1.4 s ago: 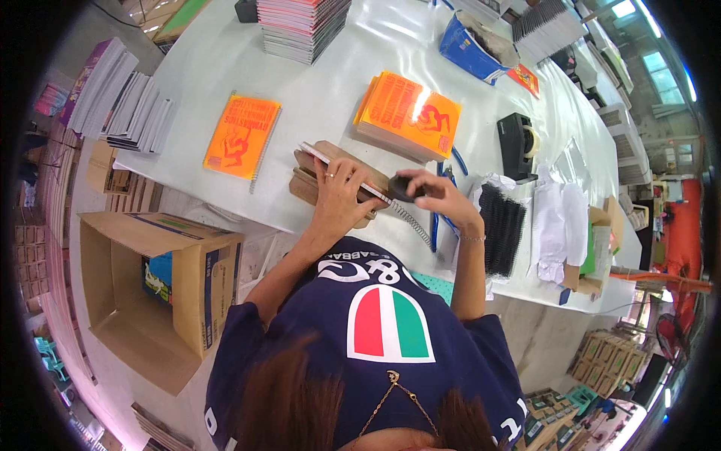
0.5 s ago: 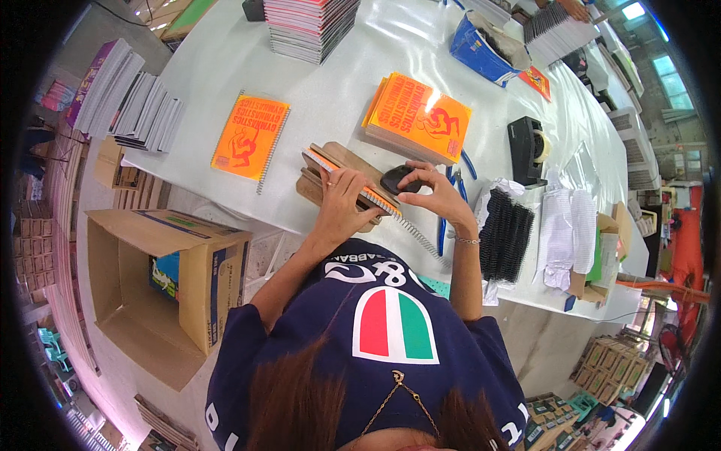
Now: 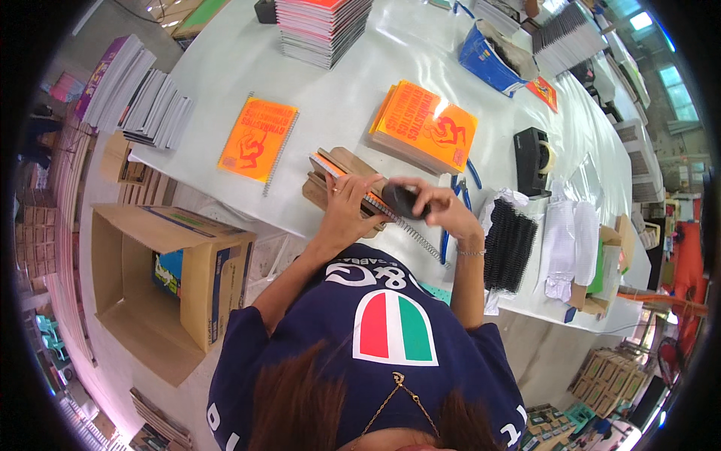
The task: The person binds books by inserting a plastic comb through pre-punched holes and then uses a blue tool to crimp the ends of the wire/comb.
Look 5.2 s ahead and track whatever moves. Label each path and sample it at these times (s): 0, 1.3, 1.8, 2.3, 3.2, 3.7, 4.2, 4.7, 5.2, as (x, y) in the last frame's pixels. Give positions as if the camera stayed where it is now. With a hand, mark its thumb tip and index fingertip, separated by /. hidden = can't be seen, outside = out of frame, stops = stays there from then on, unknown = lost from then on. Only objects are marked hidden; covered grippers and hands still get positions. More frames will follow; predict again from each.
black rubber pad: (403, 201) (378, 178) (366, 165) (347, 168) (334, 149) (364, 172) stops
brown cardboard book stand: (340, 189) (340, 189) (340, 189) (340, 189) (340, 189) (360, 206) (374, 210) stops
blue-handled crimping pliers: (446, 239) (446, 239) (446, 239) (446, 239) (446, 239) (446, 239) (424, 226) (346, 220) (370, 227)
orange gymnastics notebook: (353, 187) (357, 188) (355, 184) (356, 187) (356, 186) (369, 184) (382, 191) stops
black spiral binding coil: (403, 223) (396, 207) (389, 200) (384, 200) (369, 187) (376, 178) (389, 186) stops
left hand: (385, 216)/(375, 175) (352, 185)/(332, 155) (337, 171)/(327, 147) (331, 164)/(327, 145) (328, 159)/(323, 135) (335, 171)/(328, 165) (343, 195)/(343, 185) stops
right hand: (412, 218)/(409, 209) (387, 192)/(386, 187) (376, 179)/(379, 176) (359, 176)/(363, 167) (341, 155)/(352, 151) (410, 190)/(416, 175) (411, 236)/(431, 217) (346, 234)/(360, 203) (369, 231)/(367, 220)

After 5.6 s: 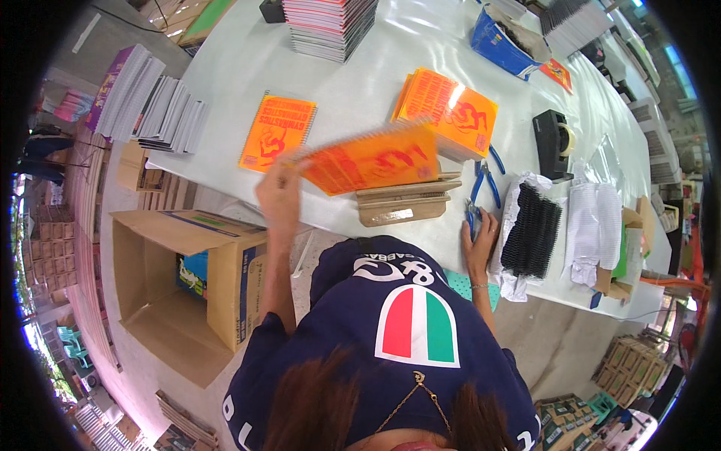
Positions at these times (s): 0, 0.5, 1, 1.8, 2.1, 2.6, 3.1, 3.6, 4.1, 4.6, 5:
orange gymnastics notebook: (370, 161) (273, 138) stops
orange gymnastics notebook: (449, 110) (449, 110) (448, 109) (493, 142) (495, 166) (398, 184) (381, 177) (390, 181) stops
black spiral binding coil: (363, 136) (300, 147) stops
left hand: (299, 164)/(298, 151) (233, 157)/(233, 155) (242, 157)/(236, 158) (239, 154)/(236, 154) (239, 155)/(226, 154) (363, 193)/(353, 171) (353, 175)/(337, 132) (418, 201)/(410, 164) (448, 199)/(436, 186) stops
right hand: (466, 224)/(481, 210) (485, 190)/(496, 177) (486, 124)/(490, 124) (514, 160)/(527, 149) (512, 173)/(525, 160) (460, 201)/(456, 169) (518, 195)/(530, 185) (522, 196)/(530, 192) (521, 199)/(531, 193) (533, 203)/(537, 195) (524, 197)/(524, 186)

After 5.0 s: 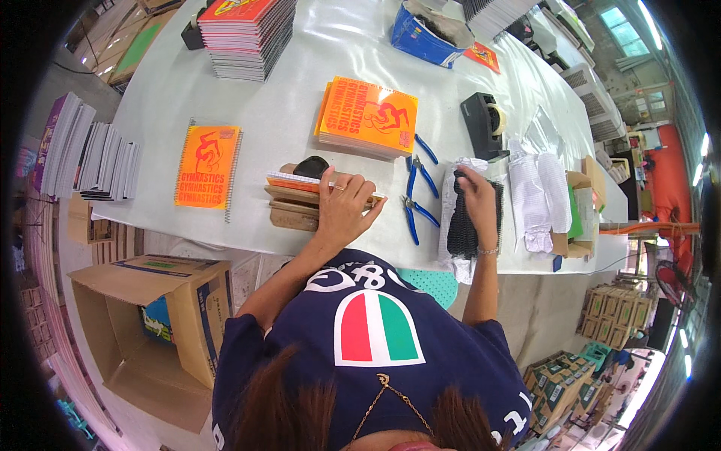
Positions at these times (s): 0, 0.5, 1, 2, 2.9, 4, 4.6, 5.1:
black rubber pad: (311, 167) (311, 167) (311, 167) (358, 176) (377, 206) (364, 219) (349, 220) (338, 215)
brown cardboard book stand: (315, 202) (315, 202) (315, 202) (299, 211) (308, 216) stops
orange gymnastics notebook: (323, 188) (321, 189) (321, 187) (315, 192) (315, 196) (313, 196) stops
black spiral binding coil: hidden (405, 200) (402, 201) (398, 230) (390, 224) (389, 237) (384, 233) (380, 228)
left hand: (382, 200)/(370, 192) (379, 202)/(370, 193) (379, 201)/(372, 191) (375, 223)/(373, 207) (355, 215)/(339, 199) (344, 220)/(332, 197) (343, 222)/(327, 192) (345, 218)/(320, 180)
right hand: (462, 183)/(460, 171) (392, 202)/(390, 190) (390, 203)/(388, 198) (360, 191)/(367, 179) (394, 221)/(389, 208) (387, 235)/(379, 222) (368, 229)/(364, 213) (356, 220)/(355, 205)

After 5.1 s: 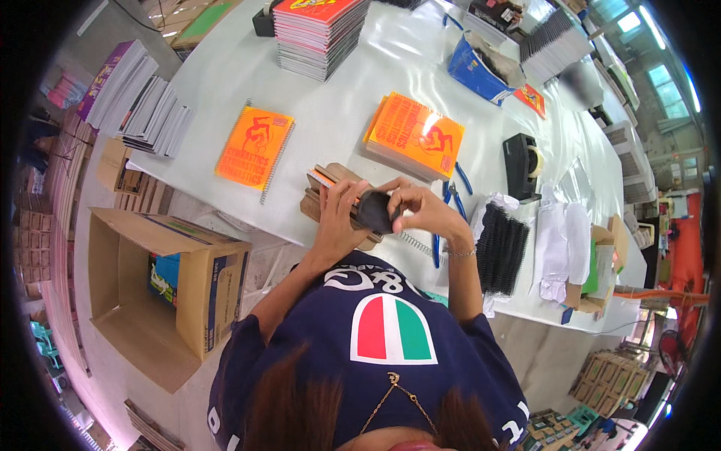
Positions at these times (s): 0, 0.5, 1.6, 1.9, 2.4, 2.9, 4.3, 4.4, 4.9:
black rubber pad: (376, 211) (375, 186) (351, 169) (337, 168) (336, 160) (339, 158) (361, 163) stops
blue-handled crimping pliers: (436, 248) (436, 248) (436, 248) (436, 248) hidden hidden (356, 221) (354, 222) (402, 229)
orange gymnastics notebook: (348, 198) (354, 198) (351, 196) (351, 196) (351, 195) (352, 193) (388, 198) stops
black spiral binding coil: (408, 239) (391, 216) (381, 209) (377, 207) (366, 198) (363, 193) (394, 194) stops
left hand: (377, 223)/(362, 181) (363, 209)/(344, 167) (329, 184)/(322, 165) (324, 179)/(321, 158) (323, 177)/(319, 153) (321, 172)/(315, 148) (347, 202)/(356, 189) (346, 204)/(356, 190) (350, 200)/(352, 181)
right hand: (387, 226)/(389, 212) (384, 192)/(385, 189) (363, 166)/(368, 179) (350, 179)/(360, 179) (339, 166)/(357, 172) (339, 152)/(356, 170) (355, 237)/(368, 207) (354, 238)/(365, 208) (394, 238)/(401, 219)

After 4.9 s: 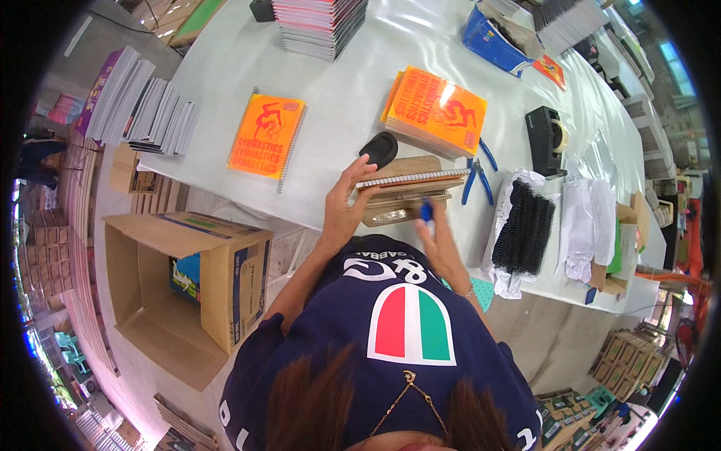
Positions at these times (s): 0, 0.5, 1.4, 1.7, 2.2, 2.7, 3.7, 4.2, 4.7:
blue-handled crimping pliers: (427, 211) (465, 220) (463, 212) (478, 235) stops
orange gymnastics notebook: (409, 180) (335, 152) (272, 136) stops
orange gymnastics notebook: (438, 108) (438, 108) (438, 108) (438, 108) (438, 108) (484, 130) (373, 175) stops
black spiral binding coil: (415, 177) (342, 130) (293, 149) stops
left hand: (371, 185)/(372, 165) (283, 124)/(286, 120) (259, 129)/(248, 112) (255, 128)/(246, 112) (255, 128)/(247, 114) (275, 136)/(262, 118) (343, 174)/(334, 141) (360, 170)/(333, 138) (427, 209)/(428, 179)
right hand: (419, 222)/(426, 201) (459, 224)/(474, 209) (470, 211)/(484, 199) (482, 161)/(491, 149) (478, 126)/(478, 125) (509, 151)/(514, 143) (518, 195)/(523, 186) (504, 195)/(513, 186) (524, 197)/(526, 186)

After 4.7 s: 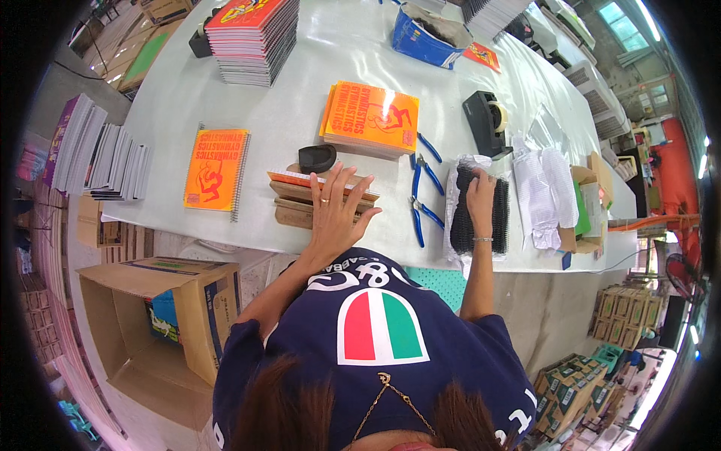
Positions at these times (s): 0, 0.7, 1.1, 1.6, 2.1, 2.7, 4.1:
black rubber pad: (317, 158) (317, 158) (317, 158) (317, 158) (314, 159) (387, 178) (375, 172)
black spiral binding coil: hidden (403, 197) (401, 200) (404, 214) (401, 217) (413, 218) (412, 212)
left hand: (377, 211)/(371, 181) (377, 200)/(367, 188) (378, 202)/(370, 187) (374, 207)/(374, 195) stops
right hand: (473, 181)/(474, 170) (394, 202)/(390, 191) (395, 203)/(389, 193) (393, 201)/(390, 206) (332, 176)/(319, 160) (382, 202)/(395, 190) (399, 181)/(389, 184)

